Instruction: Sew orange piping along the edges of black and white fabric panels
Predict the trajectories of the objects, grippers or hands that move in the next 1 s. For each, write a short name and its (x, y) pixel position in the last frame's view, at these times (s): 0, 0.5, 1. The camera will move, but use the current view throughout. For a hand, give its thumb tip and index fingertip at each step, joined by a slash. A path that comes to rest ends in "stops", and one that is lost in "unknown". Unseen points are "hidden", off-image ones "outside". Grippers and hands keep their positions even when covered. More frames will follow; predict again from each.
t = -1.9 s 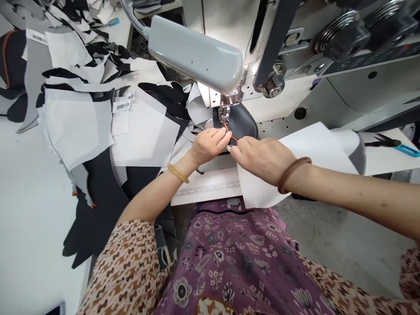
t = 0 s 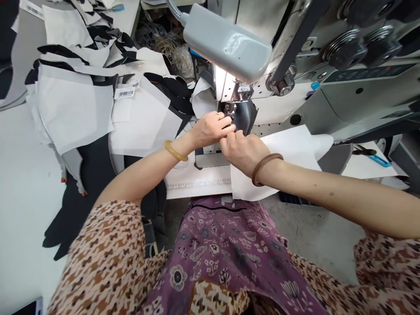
black and white fabric panel with orange piping: (269, 149) (258, 147) (253, 141)
left hand: (232, 127)/(227, 132) (227, 133)/(232, 131) (224, 136)/(225, 130)
right hand: (234, 142)/(232, 147) (236, 146)/(232, 148) (226, 155)/(225, 146)

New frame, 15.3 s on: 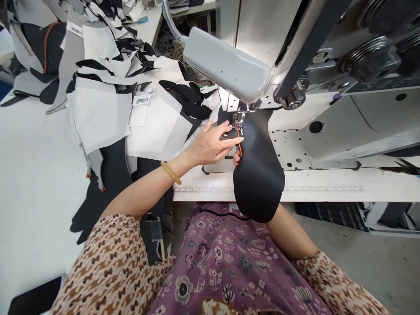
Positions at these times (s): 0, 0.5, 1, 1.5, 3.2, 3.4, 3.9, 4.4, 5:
black and white fabric panel with orange piping: (256, 162) (257, 159) (259, 155) (261, 146) (267, 125) stops
black and white fabric panel with barcode tag: (102, 114) (102, 114) (102, 114) (102, 114) (73, 131) (93, 148) (202, 202) (230, 225) (224, 222)
left hand: (230, 147)/(241, 139) (226, 138)/(239, 135) (239, 142)/(239, 137) (234, 138)/(239, 137) (97, 153)/(90, 155) (121, 150)/(121, 152) (181, 185)/(185, 180) (193, 173)/(195, 164) (197, 172)/(201, 172)

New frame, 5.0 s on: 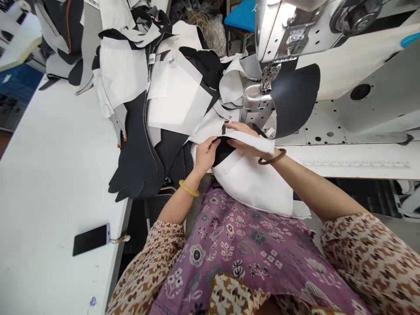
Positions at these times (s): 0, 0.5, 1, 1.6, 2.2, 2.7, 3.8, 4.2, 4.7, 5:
black and white fabric panel with barcode tag: (253, 175) (262, 156) (268, 136) (273, 124) (288, 120) (293, 119) (317, 114) (312, 117) (315, 113) (318, 107)
left hand: (219, 140)/(223, 141) (234, 111)/(231, 122) (245, 97)/(240, 93) (246, 109)/(256, 105) (258, 112)/(269, 99) (256, 111)/(268, 100) (260, 110)/(267, 96) (258, 108)/(267, 107) (266, 106)/(263, 111) (264, 108)/(265, 111)
right hand: (231, 142)/(225, 131) (240, 128)/(246, 132) (256, 101)/(262, 109) (281, 91)/(281, 111) (281, 76)/(282, 88) (282, 74)/(282, 81) (251, 134)/(264, 129) (288, 123)/(279, 132) (296, 121)/(285, 129) (290, 119)/(284, 129)

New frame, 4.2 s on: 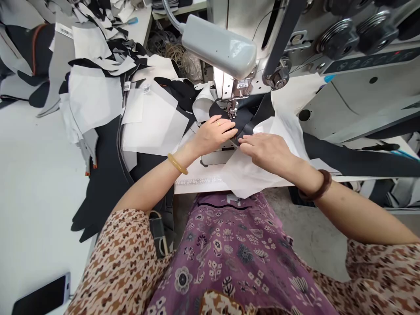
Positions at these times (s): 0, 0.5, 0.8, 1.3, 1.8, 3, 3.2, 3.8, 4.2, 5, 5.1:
black and white fabric panel with barcode tag: (266, 144) (266, 144) (268, 143) (269, 140) (260, 144) (256, 143) (255, 149) (260, 149) (269, 153) (264, 147) (261, 149)
left hand: (227, 132)/(235, 131) (233, 131)/(233, 134) (232, 132)/(235, 134) (230, 129)/(234, 127) (236, 123)/(228, 126) (234, 128)/(230, 134) (237, 127)/(233, 127) (232, 123)/(234, 124) (232, 131)/(238, 131) (236, 126)/(231, 126) (235, 125)/(229, 127)
right hand: (252, 146)/(247, 152) (258, 144)/(252, 150) (253, 142)/(250, 151) (249, 131)/(247, 140) (253, 120)/(245, 123) (254, 158)/(255, 157) (262, 149)/(254, 145) (259, 132)/(247, 132) (257, 144)/(253, 151) (264, 126)/(261, 127) (261, 121)/(261, 122)

